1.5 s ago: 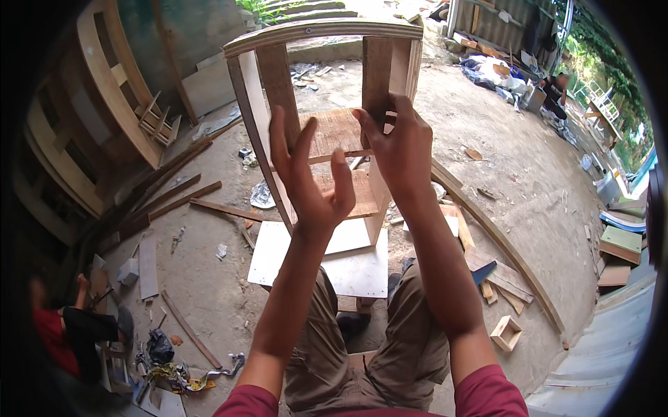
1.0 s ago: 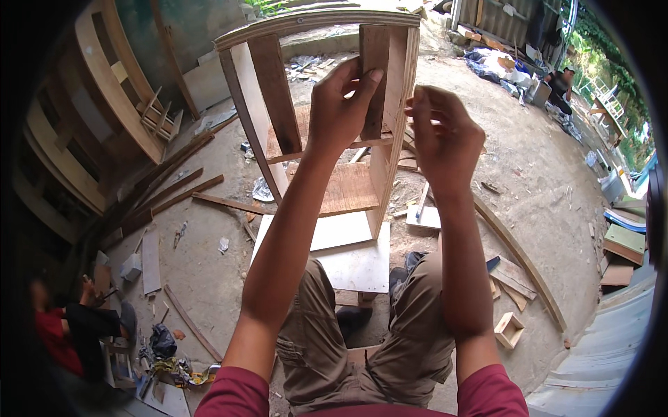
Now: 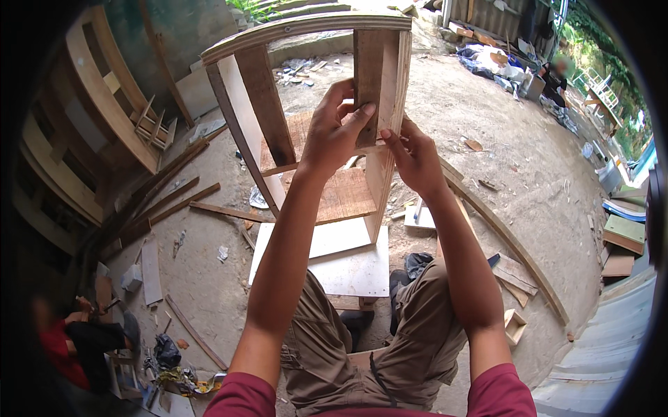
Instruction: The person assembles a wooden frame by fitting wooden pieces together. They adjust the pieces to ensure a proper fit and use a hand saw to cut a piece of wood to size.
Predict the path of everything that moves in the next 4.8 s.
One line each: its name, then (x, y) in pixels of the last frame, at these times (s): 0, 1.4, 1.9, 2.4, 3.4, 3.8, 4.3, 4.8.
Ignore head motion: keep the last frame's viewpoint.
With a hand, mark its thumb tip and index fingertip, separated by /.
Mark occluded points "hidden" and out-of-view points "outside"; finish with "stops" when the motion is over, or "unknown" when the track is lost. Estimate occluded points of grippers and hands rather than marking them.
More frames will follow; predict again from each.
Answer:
dark wooden strip: (367, 85) (372, 87) (370, 86) (368, 86) (378, 88) (362, 112) (374, 221) (371, 174)
left hand: (373, 106)/(361, 82) (378, 112)/(364, 85) (377, 111)/(368, 89) (370, 103)/(369, 96) (374, 108)/(369, 94) (366, 141)/(363, 116) (356, 246)/(350, 230) (366, 200)/(361, 189)
right hand: (385, 131)/(385, 111) (386, 133)/(391, 112) (394, 128)/(413, 99) (378, 138)/(385, 113) (364, 147)/(379, 120) (377, 171)/(389, 153) (387, 215)/(390, 197) (362, 188)/(376, 169)

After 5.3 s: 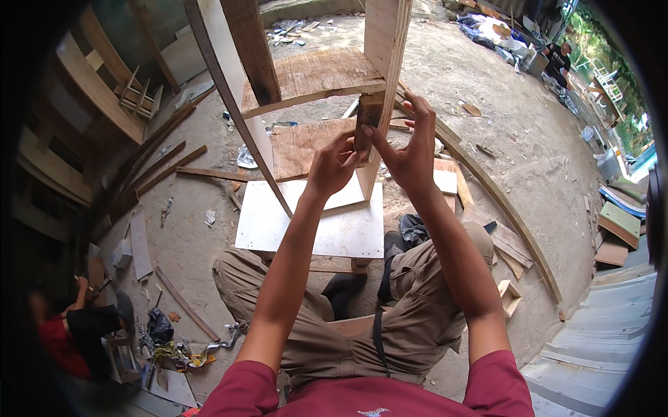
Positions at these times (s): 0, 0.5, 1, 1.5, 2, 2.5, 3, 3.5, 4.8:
left hand: (364, 152)/(360, 135) (364, 146)/(367, 131) (364, 144)/(368, 124) (359, 144)/(364, 136) (359, 143)/(362, 134) (362, 148)/(366, 130) (366, 146)/(364, 133) (369, 145)/(367, 126) (367, 143)/(364, 131)
right hand: (370, 129)/(403, 94) (353, 132)/(376, 107) (352, 130)/(373, 105) (352, 132)/(372, 107) (350, 128)/(370, 103) (353, 127)/(371, 105) (350, 127)/(370, 108) (372, 128)/(373, 106) (379, 127)/(371, 103)

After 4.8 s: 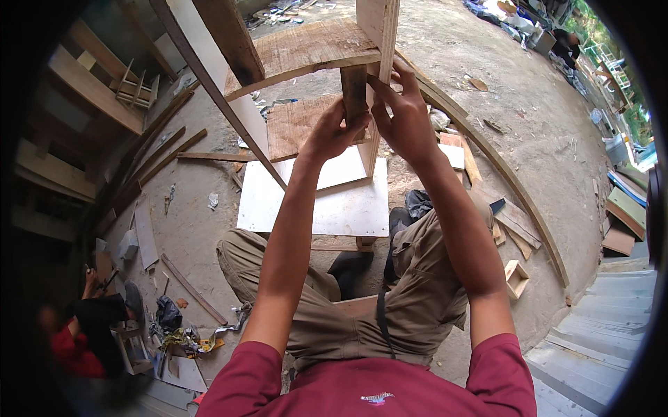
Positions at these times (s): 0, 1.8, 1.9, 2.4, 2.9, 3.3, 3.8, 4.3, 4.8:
dark wooden strip: (355, 97) (349, 114) stops
dark wooden strip: (229, 35) (229, 35) (229, 35) (233, 17) (228, 20) (228, 21) (234, 21) (243, 15) (241, 13)
left hand: (367, 118)/(363, 106) (344, 132)/(323, 99) (309, 138)/(290, 105) (224, 42)/(195, 6) (228, 65)/(196, 16) (231, 66)/(197, 14) (246, 80)/(221, 55) (242, 81)/(233, 57) (255, 78)/(228, 48)
right hand: (377, 101)/(368, 75) (382, 94)/(376, 77) (400, 80)/(396, 62) (213, 1)/outside outside outside (212, 19)/(218, 5) (248, 77)/(249, 53) (250, 70)/(251, 47)

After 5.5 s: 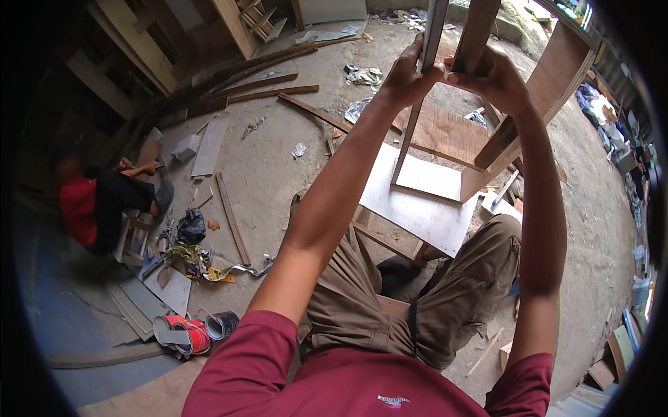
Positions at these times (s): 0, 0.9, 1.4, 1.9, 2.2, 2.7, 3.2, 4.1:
dark wooden strip: (497, 144) (497, 144) (497, 144) (497, 144) (497, 144) (504, 137) (508, 133) (503, 130)
dark wooden strip: (476, 31) (478, 45) stops
left hand: (439, 72)/(428, 38) (448, 76)/(422, 40) (446, 73)/(417, 37) (444, 73)/(427, 36) (438, 67)/(428, 45) (431, 64)/(421, 47) (434, 67)/(431, 58) (431, 63)/(426, 48)
right hand: (452, 79)/(453, 58) (501, 67)/(524, 50) (500, 94)/(505, 87) (516, 133)/(524, 127) (546, 150)/(544, 146) (496, 125)/(515, 122) (506, 113)/(519, 109) (495, 112)/(514, 108)

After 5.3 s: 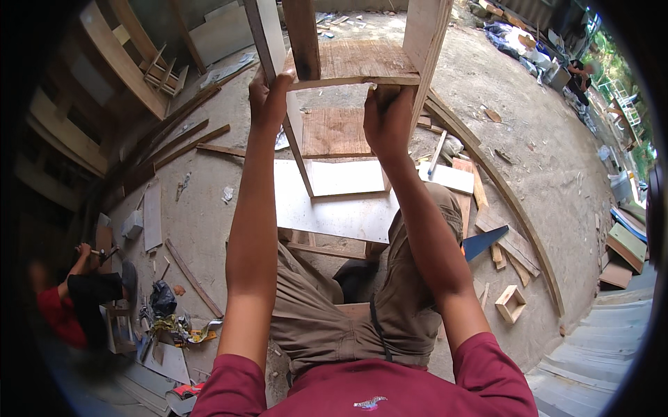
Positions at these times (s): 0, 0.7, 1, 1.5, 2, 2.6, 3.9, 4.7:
dark wooden strip: (385, 101) (383, 110) (384, 112) stops
left hand: (290, 72)/(289, 63) (290, 72)/(286, 58) (290, 72)/(285, 58) (291, 71)/(285, 56) (291, 69)/(288, 62) (287, 72)/(272, 61) (397, 89)/(396, 90) (396, 87)/(394, 95)
right hand: (369, 92)/(390, 81) (362, 114)/(380, 113) (363, 116)/(375, 123) (366, 126)/(377, 119) (363, 128)/(378, 119) (417, 123)/(435, 108) (403, 112)/(414, 94) (401, 112)/(413, 97)

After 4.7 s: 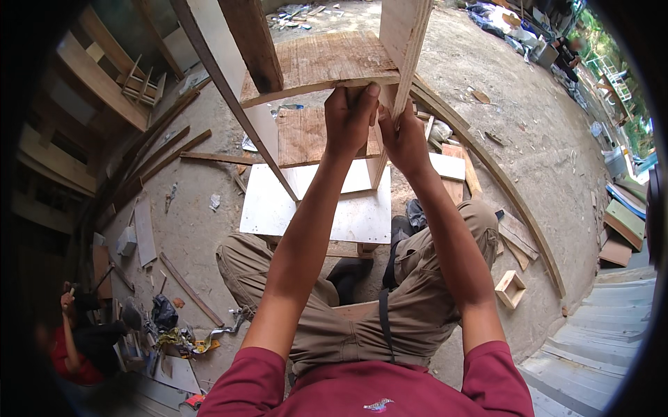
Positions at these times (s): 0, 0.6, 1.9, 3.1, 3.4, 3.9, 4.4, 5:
left hand: (373, 83)/(372, 91) (374, 85)/(371, 88) (376, 134)/(369, 116) (362, 154)/(358, 139) (361, 153)/(355, 139) (364, 151)/(358, 135) (364, 152)/(358, 135) (354, 128)/(351, 114)
right hand: (382, 109)/(394, 90) (382, 108)/(396, 85) (383, 109)/(394, 93) (383, 108)/(396, 89) (382, 105)/(393, 95) (383, 106)/(395, 93) (379, 117)/(391, 98) (406, 103)/(415, 81)

